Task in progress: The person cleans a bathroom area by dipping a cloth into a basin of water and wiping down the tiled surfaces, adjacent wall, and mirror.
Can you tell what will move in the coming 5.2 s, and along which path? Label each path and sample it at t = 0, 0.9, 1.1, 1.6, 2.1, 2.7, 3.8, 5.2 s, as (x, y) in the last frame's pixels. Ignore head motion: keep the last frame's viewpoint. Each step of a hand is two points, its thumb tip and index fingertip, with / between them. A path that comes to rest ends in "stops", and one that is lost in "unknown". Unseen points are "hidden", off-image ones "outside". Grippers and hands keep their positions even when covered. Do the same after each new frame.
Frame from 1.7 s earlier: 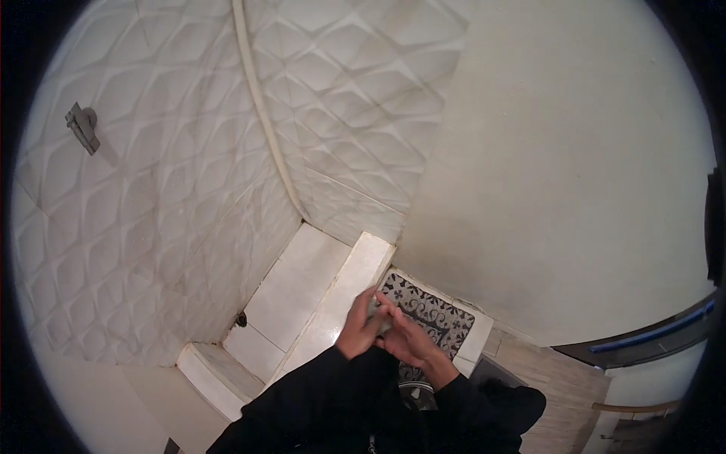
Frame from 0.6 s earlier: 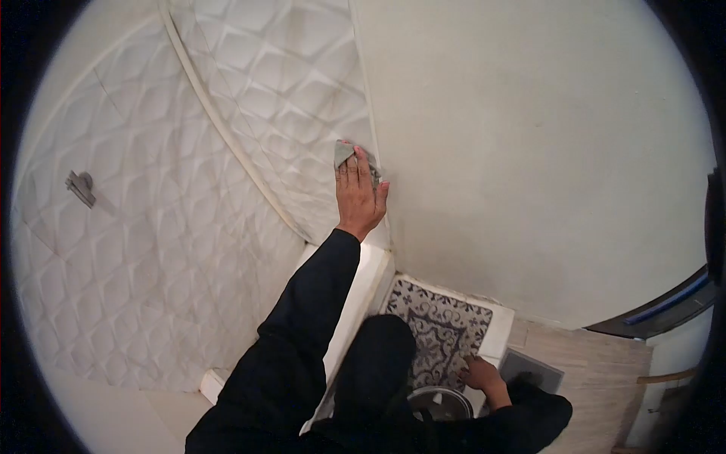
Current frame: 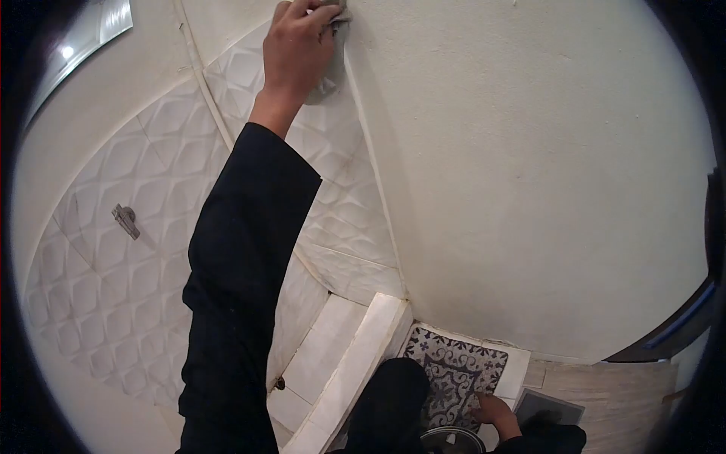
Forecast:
grey-green cleaning cloth: (330, 57) (359, 187) (358, 168) (389, 272) (390, 295) (381, 298) (390, 283) (343, 274)
left hand: (323, 24)/(335, 3) (358, 165)/(362, 154) (359, 159)/(365, 148) (390, 271)/(389, 266) (398, 285)/(397, 279) (361, 270)/(357, 268) (355, 252)/(380, 262) (365, 262)/(347, 253)
right hand: (468, 412)/(477, 394) (470, 412)/(480, 397) (470, 415)/(478, 400) (471, 415)/(480, 401) (472, 417)/(481, 402) (470, 409)/(480, 392) (465, 410)/(472, 390) (452, 419)/(459, 402)

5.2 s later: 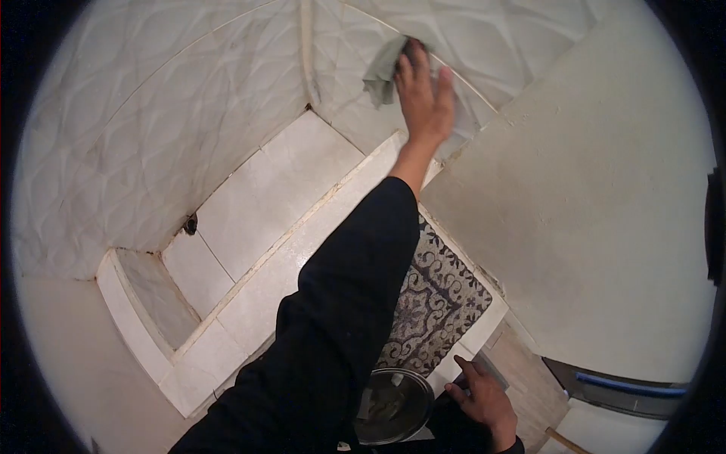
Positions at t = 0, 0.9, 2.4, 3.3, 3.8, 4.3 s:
grey-green cleaning cloth: (389, 68) (339, 58) (312, 64) (349, 101) (373, 132) (365, 131)
left hand: (452, 68)/(414, 41) (368, 27)/(351, 34) (315, 36)/(318, 48) (373, 54)/(344, 74) (355, 62)/(367, 98) (349, 74)/(367, 117)
right hand: (448, 387)/(459, 360) (450, 390)/(463, 364) (466, 406)/(474, 380) (466, 412)/(474, 385) (462, 409)/(472, 380) (459, 405)/(466, 377)

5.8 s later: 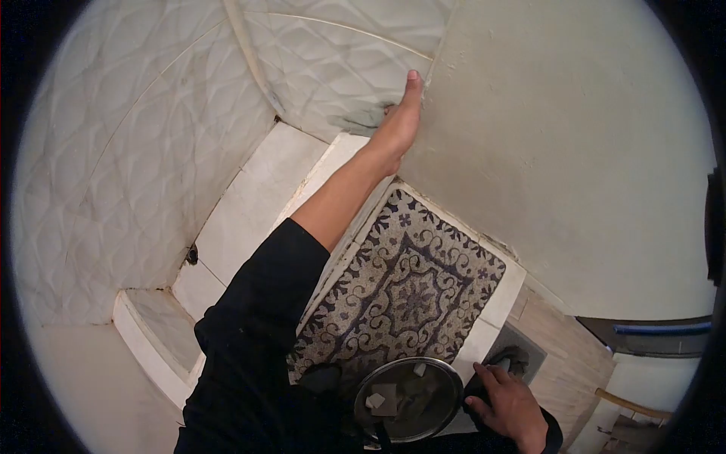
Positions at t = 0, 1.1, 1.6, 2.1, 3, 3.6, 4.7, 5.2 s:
grey-green cleaning cloth: (369, 118) (339, 117) (322, 132) (309, 133) (335, 98) (340, 34) (400, 21) (544, 351)
left hand: (415, 74)/(406, 91) (311, 62)/(341, 94) (276, 86)/(299, 95) (278, 84)/(296, 99) (298, 10)/(324, 40) (452, 48)/(371, 5) (447, 20)/(437, 5) (574, 348)/(567, 350)
right hand: (468, 404)/(480, 367) (487, 407)/(494, 374) (484, 395)/(494, 367) (486, 382)/(493, 362) (478, 395)/(486, 363) (478, 405)/(486, 373) (481, 391)/(488, 359) (532, 356)/(539, 346)

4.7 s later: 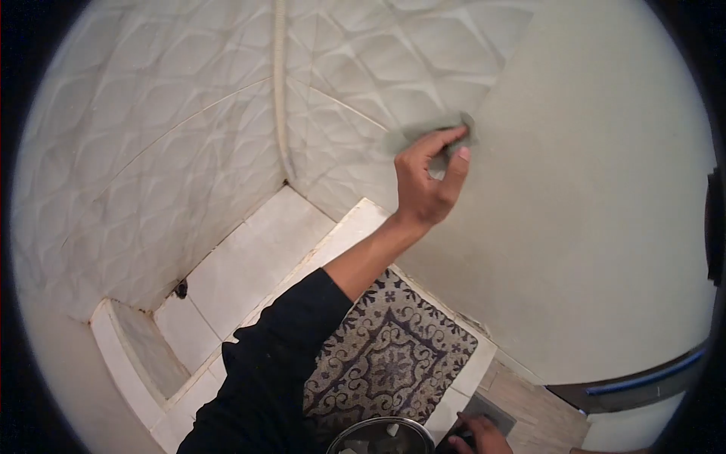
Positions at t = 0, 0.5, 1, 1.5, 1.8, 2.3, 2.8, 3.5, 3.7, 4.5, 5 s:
grey-green cleaning cloth: (429, 141) (512, 403) (515, 415) (520, 424) (501, 420) (430, 360) (404, 352) (408, 362) (407, 359) (409, 370) (408, 378)
round steel basin: (380, 442) (380, 442) (388, 452) (397, 424) (403, 385) (404, 372) stops
left hand: (464, 149)/(458, 129) (539, 395)/(533, 399) (394, 432)/(400, 427) (403, 389)/(411, 390) (407, 349)/(416, 347) (427, 307)/(428, 300) (413, 296)/(415, 288) (403, 296)/(405, 289) (401, 296)/(404, 287) (393, 305)/(396, 294) (379, 313)/(380, 303)
right hand: (456, 441)/(462, 414) (502, 410)/(508, 402) (543, 408)/(539, 400) (535, 402)/(534, 400) (510, 407)/(512, 398) (430, 367)/(435, 349) (402, 364)/(409, 339) (411, 358)/(412, 345) (408, 361)/(411, 348) (398, 370)/(408, 368) (400, 376)/(406, 379)

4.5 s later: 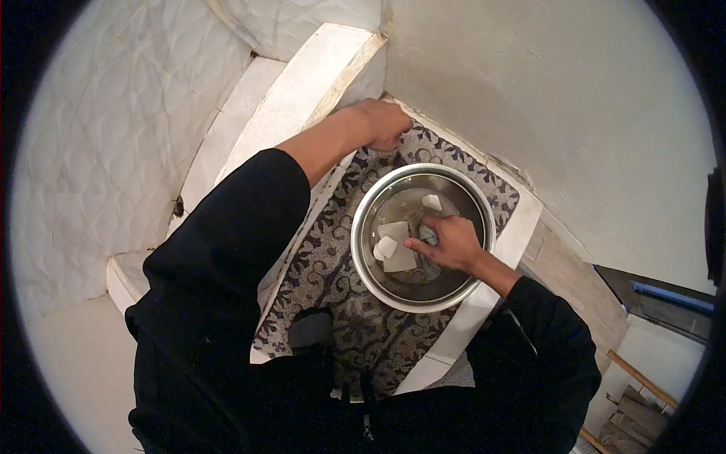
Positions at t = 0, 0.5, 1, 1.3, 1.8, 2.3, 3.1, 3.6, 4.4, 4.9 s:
grey-green cleaning cloth: (429, 234) (429, 246) (426, 249) (436, 236) hidden hidden hidden hidden hidden hidden
left hand: (394, 146)/(398, 132) (381, 160)/(383, 149) (385, 161)/(384, 151) (401, 182)/(390, 173) unknown
right hand: (413, 235)/(428, 231) (419, 243)/(428, 247) (413, 250)/(416, 245) (440, 257)/(435, 226) unknown

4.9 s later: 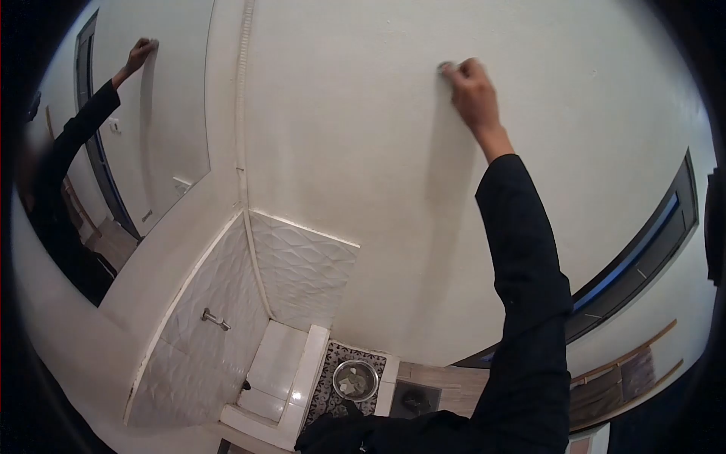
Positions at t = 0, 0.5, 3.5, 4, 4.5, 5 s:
grey-green cleaning cloth: (448, 70) hidden hidden hidden hidden (365, 89)

